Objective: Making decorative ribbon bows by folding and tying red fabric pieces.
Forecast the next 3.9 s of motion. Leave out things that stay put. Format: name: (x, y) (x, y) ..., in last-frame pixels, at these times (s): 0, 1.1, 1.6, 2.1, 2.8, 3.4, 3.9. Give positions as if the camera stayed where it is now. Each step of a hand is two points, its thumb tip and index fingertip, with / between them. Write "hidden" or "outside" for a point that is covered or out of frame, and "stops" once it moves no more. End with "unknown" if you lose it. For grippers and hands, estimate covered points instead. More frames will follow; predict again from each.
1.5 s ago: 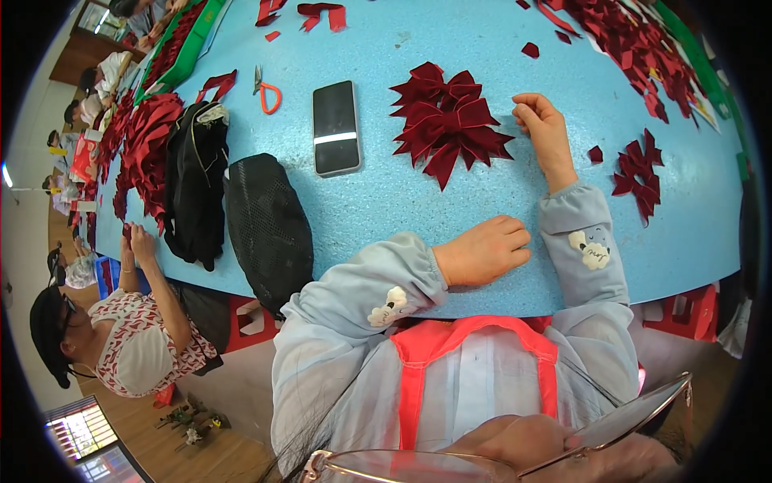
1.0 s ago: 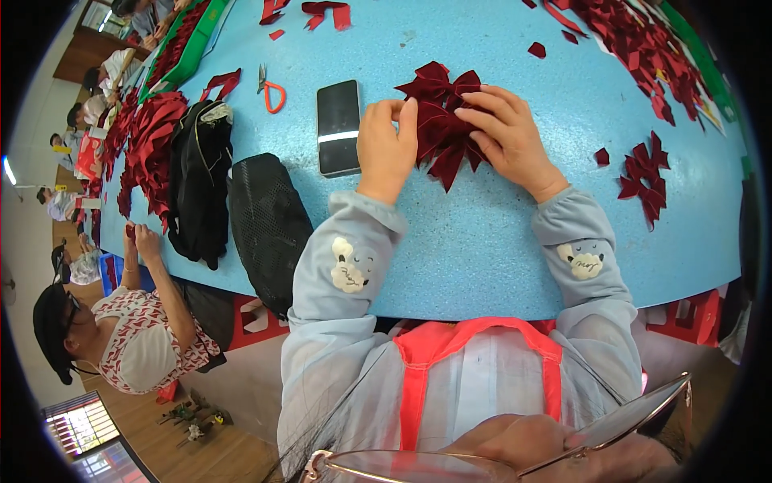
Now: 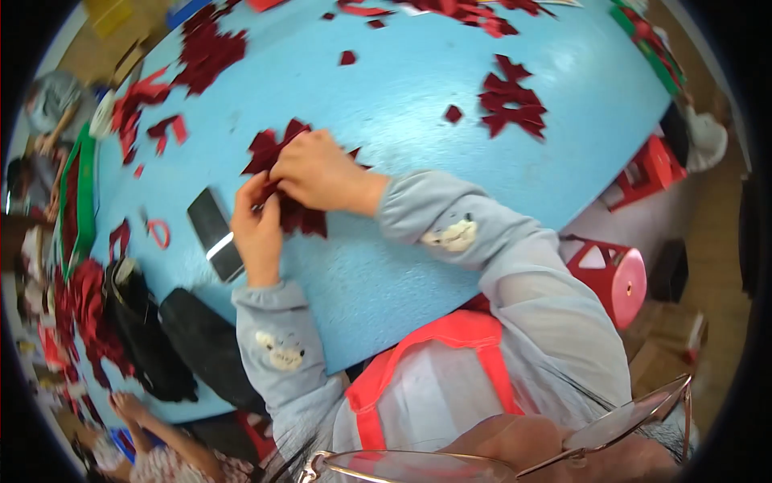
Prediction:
dark red velvet ribbon strip: (365, 11) (365, 11) (365, 11) (365, 11) (379, 7) hidden outside
left hand: (277, 191)/(269, 173) (311, 185)/(310, 171) (306, 182)/(300, 168) (466, 279)/(466, 269) (525, 246)/(519, 242) (492, 243)/(498, 237) (606, 415)/(621, 378)
right hand: (293, 179)/(289, 172) (343, 98)/(336, 99) (342, 98)/(336, 99) (321, 115)/(320, 115) (404, 13)/(402, 7) unknown

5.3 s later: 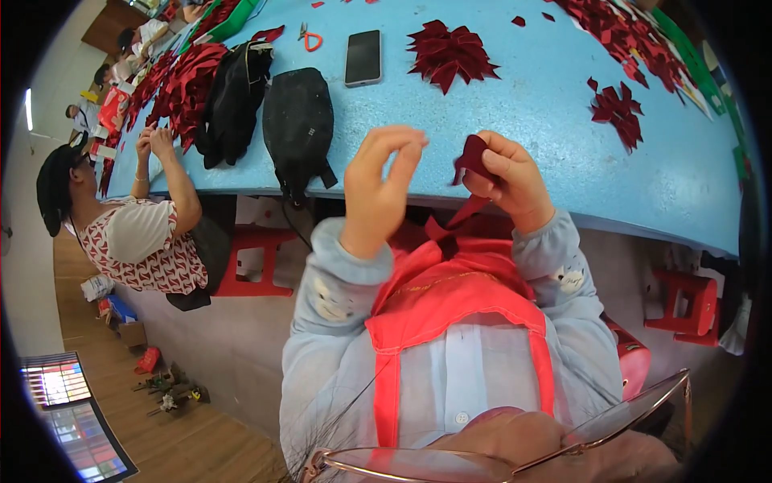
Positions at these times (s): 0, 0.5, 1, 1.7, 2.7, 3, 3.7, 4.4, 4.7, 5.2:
dark red velvet ribbon strip: (473, 159) (498, 179) (466, 166) (462, 156) (470, 160) (463, 151) (471, 153) (462, 159) (468, 157) (469, 158)
left hand: (421, 157)/(425, 139) (470, 173)/(469, 165) (455, 154)/(467, 148) (440, 141)/(440, 132) (429, 143)/(437, 137) (442, 127)/(449, 131) (435, 143)/(441, 140) (430, 153)/(435, 146) (435, 163)/(440, 154) (442, 168)/(444, 166)
right hand: (489, 152)/(472, 144) (483, 160)/(474, 164) (460, 166)/(450, 149) (457, 162)/(445, 161) (458, 152)/(448, 146) (453, 152)/(443, 145) (457, 159)/(450, 152) (456, 150)/(450, 140) (456, 146)/(448, 140) (463, 142)/(454, 135)

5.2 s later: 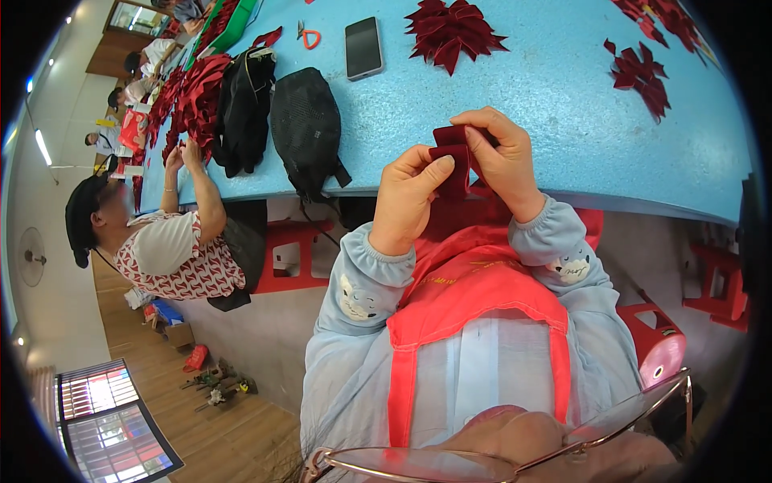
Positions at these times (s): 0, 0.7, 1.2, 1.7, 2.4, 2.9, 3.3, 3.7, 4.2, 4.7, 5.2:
dark red velvet ribbon strip: (454, 161) (458, 161) (461, 167) (463, 169) (458, 168) (465, 173) (453, 173) (449, 176) (449, 176) (454, 178) (450, 186)
left hand: (448, 160)/(451, 158) (448, 162)/(433, 141) (455, 171)/(443, 142) (464, 179)/(450, 140) (463, 179)/(458, 158) (465, 177)/(447, 153) (456, 181)/(435, 159) (456, 189)/(436, 152) (454, 185)/(444, 150) (452, 184)/(444, 147) (450, 187)/(444, 157)
right hand: (469, 129)/(457, 122) (470, 134)/(456, 133) (470, 144)/(460, 139) (470, 147)/(456, 143) (468, 158)/(458, 151) (476, 160)/(468, 150) (476, 170)/(466, 155) (479, 182)/(459, 164) (476, 186)/(457, 169) (481, 190)/(467, 179) (481, 200)/(473, 191)

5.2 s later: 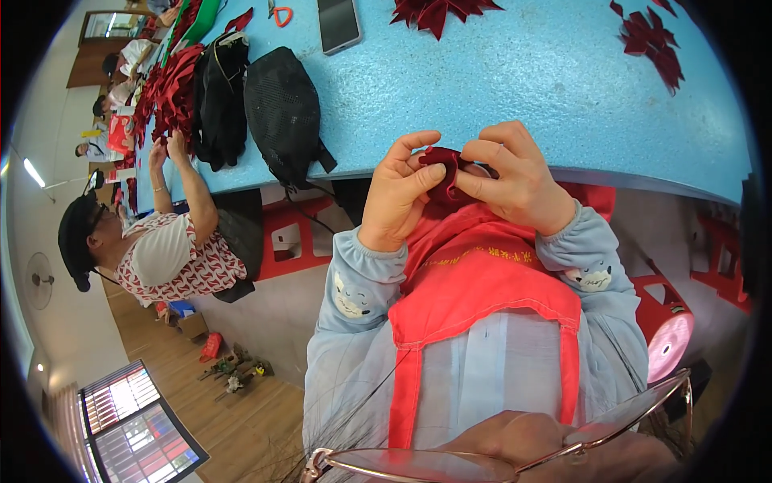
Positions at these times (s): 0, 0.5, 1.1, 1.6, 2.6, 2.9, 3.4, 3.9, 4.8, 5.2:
dark red velvet ribbon strip: (444, 169) (449, 178) (457, 176) (452, 180) (454, 177) (456, 168) (460, 176) (465, 179) (464, 186) (463, 189)
left hand: (444, 170)/(436, 135) (452, 186)/(434, 135) (455, 184)/(437, 130) (436, 189)/(428, 136) (452, 200)/(443, 154) (458, 189)/(438, 139) (454, 192)/(448, 144) (469, 195)/(459, 152) (464, 199)/(459, 161) (462, 202)/(454, 160)
right hand: (481, 183)/(470, 175) (475, 182)/(466, 175) (474, 169)/(463, 137) (474, 155)/(460, 148) (465, 174)/(450, 166) (469, 167)/(455, 153) (470, 169)/(460, 150) (478, 171)/(483, 165) (483, 178)/(475, 169) (477, 184)/(475, 173)

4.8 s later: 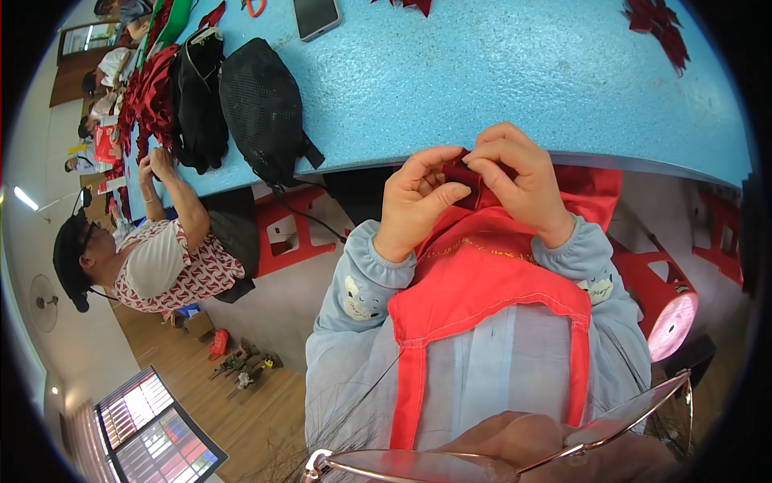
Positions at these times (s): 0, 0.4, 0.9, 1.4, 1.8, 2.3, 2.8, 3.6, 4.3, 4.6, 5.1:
dark red velvet ribbon strip: (464, 176) (463, 179) (464, 184) (468, 197) (468, 205) (459, 177) (502, 115) (470, 146) (462, 153) (459, 159) (465, 159)
left hand: (465, 190)/(457, 149) (463, 193)/(452, 149) (454, 193)/(458, 157) (448, 198)/(465, 179) (437, 222)/(449, 225) (424, 198)/(418, 192) (419, 140)/(419, 126) (466, 163)/(442, 139) (469, 173)/(439, 131) (463, 171)/(456, 130) (464, 168)/(459, 138)
right hand: (484, 166)/(476, 158) (478, 173)/(476, 162) (485, 176)/(483, 168) (491, 190)/(487, 183) (500, 179)/(484, 170) (519, 144)/(511, 140) (615, 81)/(608, 59) (472, 136)/(462, 127) (477, 139)/(474, 135) (474, 147)/(481, 146) (488, 165)/(487, 137)

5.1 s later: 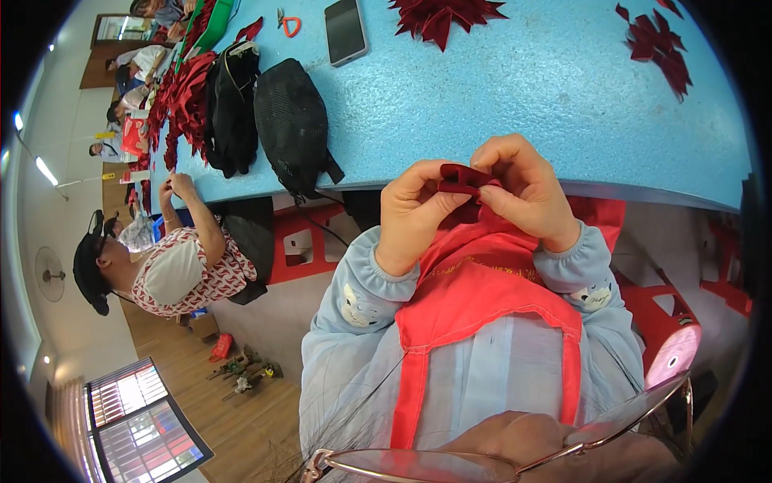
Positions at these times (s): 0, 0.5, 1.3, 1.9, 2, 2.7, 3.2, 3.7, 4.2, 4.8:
dark red velvet ribbon strip: (466, 184) (469, 178) (477, 200) (476, 190) (477, 192) (484, 216) (478, 214) (497, 196) (506, 193) (488, 207)
left hand: (466, 192)/(461, 165) (472, 192)/(469, 163) (463, 196)/(469, 183) (464, 182)/(456, 175) (463, 184)/(456, 173) (476, 200)/(480, 185) (474, 200)/(484, 185) (492, 193)/(495, 166) (492, 191)/(494, 174) (475, 191)/(486, 178)
right hand: (485, 189)/(485, 164) (491, 181)/(482, 162) (499, 172)/(494, 170) (488, 168)/(484, 176) (489, 175)/(483, 183) (498, 186)/(498, 180) (500, 193)/(494, 187) (511, 177)/(510, 172) (515, 169)/(517, 165) (514, 195)/(501, 184)

